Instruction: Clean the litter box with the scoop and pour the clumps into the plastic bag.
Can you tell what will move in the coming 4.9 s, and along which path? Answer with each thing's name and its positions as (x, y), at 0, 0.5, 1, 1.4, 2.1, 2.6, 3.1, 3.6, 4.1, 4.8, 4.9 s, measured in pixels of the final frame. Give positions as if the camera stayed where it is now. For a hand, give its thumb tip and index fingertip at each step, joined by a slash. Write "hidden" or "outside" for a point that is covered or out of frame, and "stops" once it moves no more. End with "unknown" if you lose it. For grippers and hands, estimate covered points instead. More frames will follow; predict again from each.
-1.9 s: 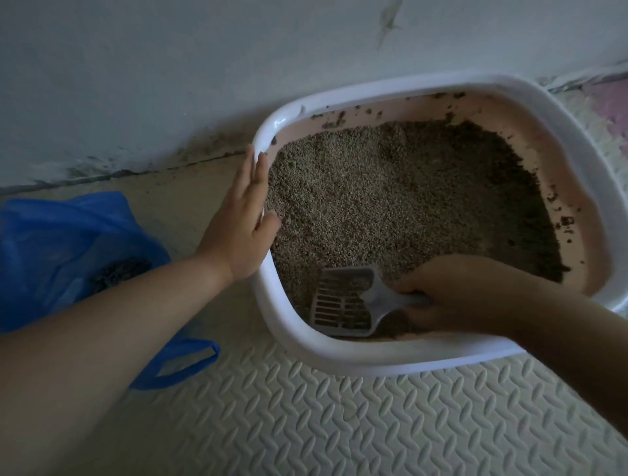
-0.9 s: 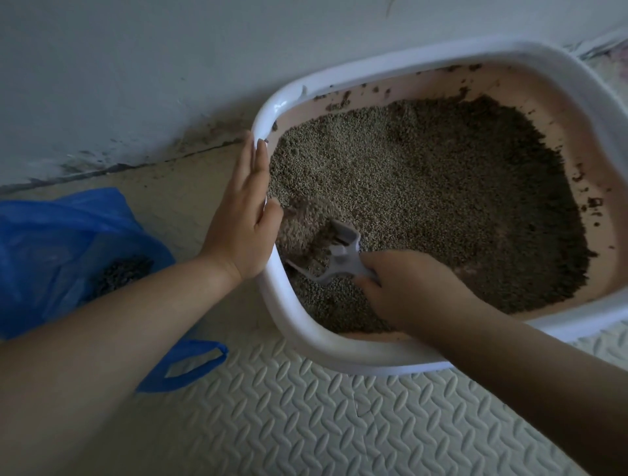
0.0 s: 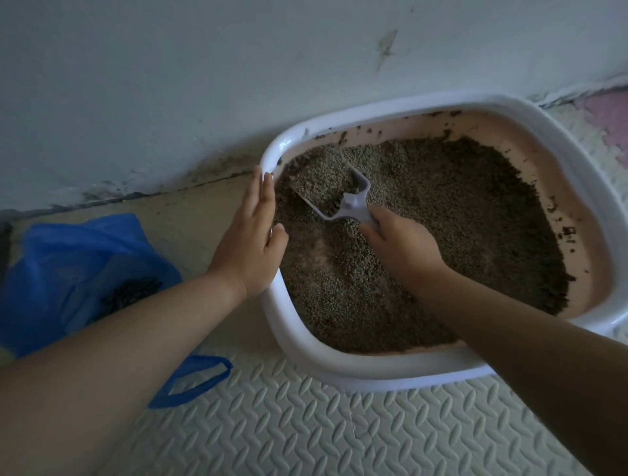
grey slotted litter scoop: (345, 199) (391, 200) (394, 206) (384, 211) (391, 199) (348, 237) (327, 201) (366, 186) (419, 207) (442, 214) (433, 202)
left hand: (281, 222)/(271, 170) (281, 218)/(268, 169) (282, 217)/(269, 169) (283, 218)/(272, 168) (283, 218)/(272, 169) (283, 219)/(270, 169) (282, 221)/(272, 170) (282, 219)/(270, 168) (283, 219)/(268, 168) (305, 218)/(265, 170) (305, 218)/(264, 169)
right hand: (363, 223)/(370, 229) (407, 239)/(403, 234) (409, 249)/(406, 237) (410, 251)/(408, 230) (417, 241)/(411, 224) (375, 245)/(379, 242) (354, 215)/(358, 202) (387, 218)/(393, 203) (444, 253)/(451, 237) (466, 233)/(462, 234) (459, 221)/(454, 227)

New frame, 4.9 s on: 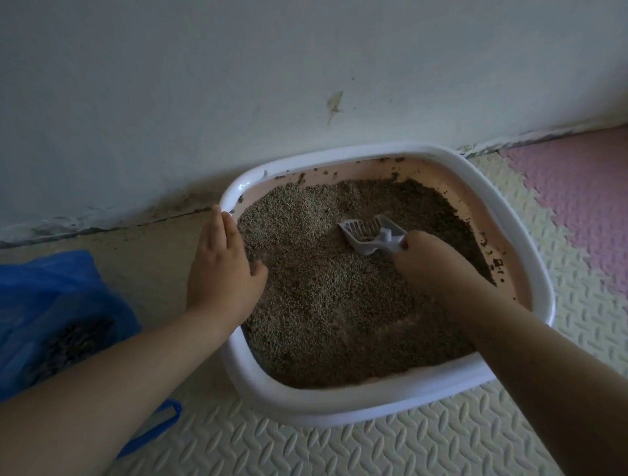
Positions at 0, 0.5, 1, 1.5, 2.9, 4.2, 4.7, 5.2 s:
grey slotted litter scoop: (381, 238) (362, 215) (388, 237) (385, 243) (268, 286) (15, 345) (30, 355) (38, 364)
blue plastic bag: (59, 332) (59, 332) (59, 332) (59, 332) (59, 332) (51, 391) (62, 390) (76, 386)
left hand: (262, 255)/(223, 209) (260, 255)/(223, 210) (260, 256)/(224, 209) (259, 257)/(224, 211) (119, 294)/(92, 224) outside outside outside
right hand: (403, 256)/(400, 261) (377, 248)/(378, 243) (397, 285)/(401, 264) (401, 296)/(402, 274) (316, 318)/(298, 299) (67, 337)/(39, 325) (85, 348)/(52, 337) (97, 363)/(63, 353)

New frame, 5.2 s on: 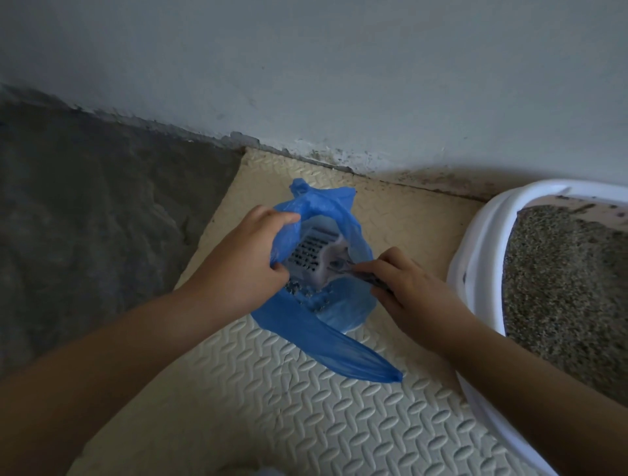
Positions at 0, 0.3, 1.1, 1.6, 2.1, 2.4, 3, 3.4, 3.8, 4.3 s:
grey slotted litter scoop: (332, 263) (343, 262) outside outside outside (621, 368) (527, 346) (542, 311) outside outside
blue plastic bag: (314, 287) (314, 286) (330, 254) stops
left hand: (278, 261)/(298, 211) (283, 260)/(301, 207) (480, 317)/(491, 274) (535, 308)/(531, 244) (540, 310)/(535, 250) (535, 297)/(540, 243) (530, 288)/(536, 242) (536, 291)/(534, 238) (528, 294)/(539, 238) (528, 297)/(532, 241)
right hand: (369, 286)/(348, 264) (385, 282)/(365, 270) outside outside outside outside (582, 364)/(550, 345) (591, 343)/(566, 319) outside outside

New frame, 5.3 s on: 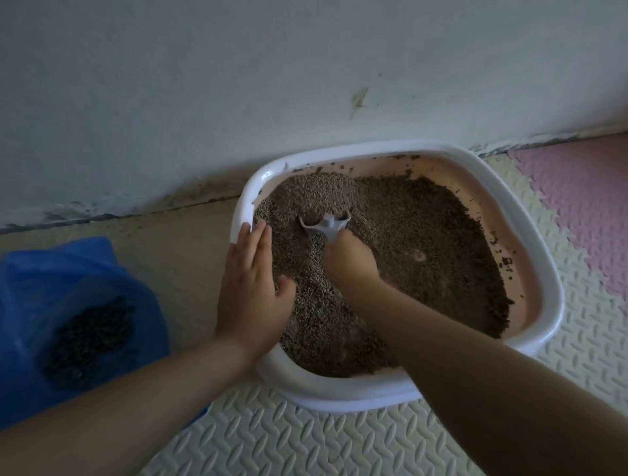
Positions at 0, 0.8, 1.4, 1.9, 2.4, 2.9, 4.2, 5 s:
grey slotted litter scoop: (327, 221) (386, 239) (411, 239) (403, 238) (417, 240) (454, 275) (432, 205) (415, 248)
right hand: (337, 247)/(337, 252) (398, 277)/(395, 267) (414, 288)/(410, 276) (415, 287)/(412, 271) (427, 282)/(425, 270) (471, 291)/(477, 291) (433, 235)/(438, 231) (441, 297)/(440, 271)

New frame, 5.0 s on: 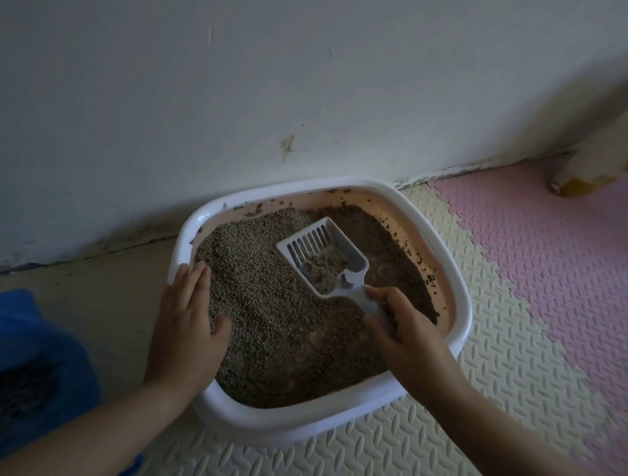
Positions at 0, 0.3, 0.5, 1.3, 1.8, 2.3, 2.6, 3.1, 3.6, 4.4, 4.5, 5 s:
grey slotted litter scoop: (341, 275) (339, 283) (317, 295) (56, 395) outside outside outside (163, 309) (371, 305) (360, 277) (355, 262) (345, 238)
blue plastic bag: (39, 381) (39, 381) (39, 381) outside outside outside (12, 427) (13, 389) stops
left hand: (222, 311)/(208, 268) (223, 310)/(208, 267) (225, 307)/(210, 263) outside outside outside outside (20, 404)/(22, 353) (235, 362)/(236, 336) (239, 356)/(239, 335) (239, 351)/(241, 332) (238, 353)/(244, 337)
right hand: (365, 317)/(363, 293) (365, 325)/(361, 300) (347, 336)/(340, 307) (118, 394)/(86, 375) (11, 386)/outside (45, 389)/(25, 371) (56, 371)/(38, 368) (219, 330)/(200, 311) (396, 344)/(400, 322) (381, 288)/(380, 283) (374, 277)/(373, 271) (354, 263)/(360, 262)

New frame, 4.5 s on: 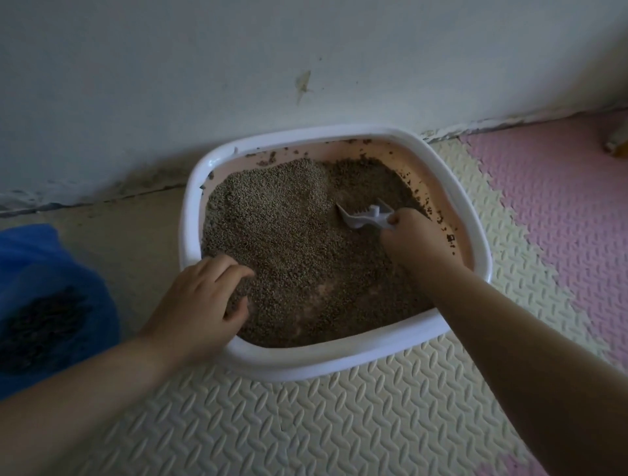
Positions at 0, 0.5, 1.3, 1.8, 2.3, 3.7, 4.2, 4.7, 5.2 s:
grey slotted litter scoop: (369, 216) (360, 192) (361, 201) (361, 214) (389, 214) (351, 219) (343, 230) (256, 257) (62, 326)
blue plastic bag: (51, 312) (51, 312) (51, 312) (51, 312) (51, 312) (51, 312) (51, 312) (51, 312) (58, 332)
left hand: (245, 295)/(249, 278) (244, 296)/(252, 282) (241, 298)/(248, 285) (239, 300)/(247, 286) (235, 249)/(223, 224) (234, 236)/(230, 208) (233, 237)/(230, 208) (138, 259)/(133, 221) outside
right hand: (388, 232)/(388, 227) (369, 219)/(375, 219) (383, 248)/(383, 241) (386, 259)/(381, 240) (402, 231)/(404, 223) (377, 270)/(374, 238) (374, 279)/(367, 248) (309, 295)/(285, 265) (140, 326)/(87, 306)

